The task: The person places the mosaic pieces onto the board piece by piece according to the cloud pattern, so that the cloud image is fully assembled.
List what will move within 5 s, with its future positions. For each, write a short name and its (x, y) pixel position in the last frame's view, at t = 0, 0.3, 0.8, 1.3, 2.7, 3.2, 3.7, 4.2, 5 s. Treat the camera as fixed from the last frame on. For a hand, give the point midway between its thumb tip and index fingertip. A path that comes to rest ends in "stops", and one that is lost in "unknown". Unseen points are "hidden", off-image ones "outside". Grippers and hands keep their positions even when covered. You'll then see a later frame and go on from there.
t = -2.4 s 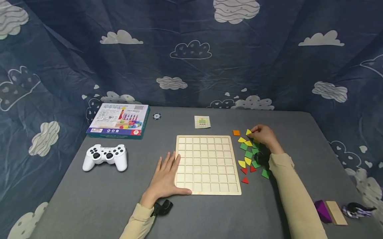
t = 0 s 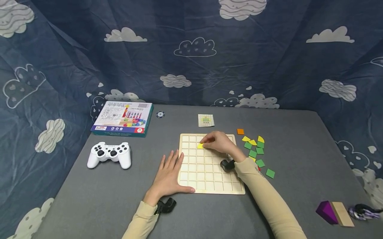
orange square tile: (241, 131) (240, 131) (240, 131) (242, 132) (207, 145) stops
right hand: (208, 143) (225, 135) (246, 130) (246, 132) (213, 143) (216, 144) (251, 135) (265, 139) (263, 140)

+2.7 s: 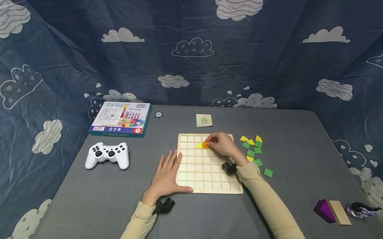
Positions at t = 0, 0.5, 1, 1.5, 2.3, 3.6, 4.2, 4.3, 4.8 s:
yellow quarter-circle tile: (259, 139) (259, 139) (258, 138) (258, 138) (257, 137) (214, 145) stops
right hand: (211, 143) (214, 144) (249, 135) (263, 139) (261, 139) (218, 143) (223, 147) (229, 148) (248, 160)

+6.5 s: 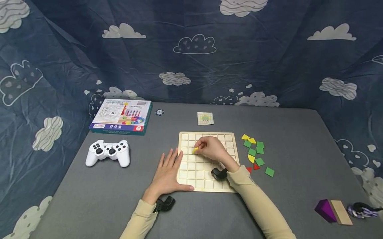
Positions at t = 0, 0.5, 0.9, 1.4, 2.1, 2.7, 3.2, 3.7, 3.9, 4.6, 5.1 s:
green square tile: (247, 144) (247, 144) (247, 144) (247, 144) (247, 143) (241, 145) (208, 149) (200, 150) stops
right hand: (201, 150) (197, 149) (198, 149) (223, 143) (252, 143) (245, 145) (215, 148) (206, 148) (206, 148) (236, 148) (255, 150)

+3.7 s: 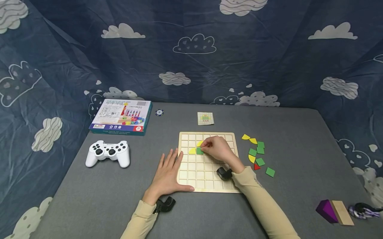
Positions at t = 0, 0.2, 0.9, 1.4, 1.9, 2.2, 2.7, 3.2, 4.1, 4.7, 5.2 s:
green square tile: (253, 152) (253, 152) (253, 152) (253, 151) (253, 151) (239, 146) (210, 149) (208, 151) stops
right hand: (206, 148) (206, 148) (237, 148) (255, 150) (254, 150) (243, 148) (217, 148) (213, 149) (246, 152) (265, 161) (266, 161)

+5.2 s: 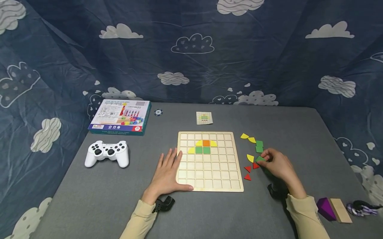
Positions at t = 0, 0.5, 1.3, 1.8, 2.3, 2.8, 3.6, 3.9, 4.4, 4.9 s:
green square tile: (260, 159) (242, 150) (214, 150) stops
yellow quarter-circle tile: (244, 136) (244, 136) (244, 136) (244, 136) (244, 136) (245, 135) (239, 135) (228, 143) (222, 150) (221, 151)
right hand: (264, 159) (247, 151) (221, 148) (220, 149) (240, 138) (249, 136) (241, 136) (233, 144) (225, 149) (226, 148)

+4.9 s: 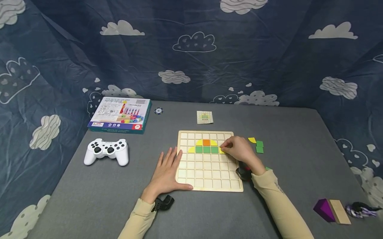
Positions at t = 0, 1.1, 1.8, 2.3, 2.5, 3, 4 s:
yellow quarter-circle tile: (252, 140) (252, 139) (253, 139) (231, 140) (216, 144) (193, 153) (191, 156)
right hand: (226, 148) (257, 139) (257, 140) (234, 141) (221, 146) (200, 151) (197, 157)

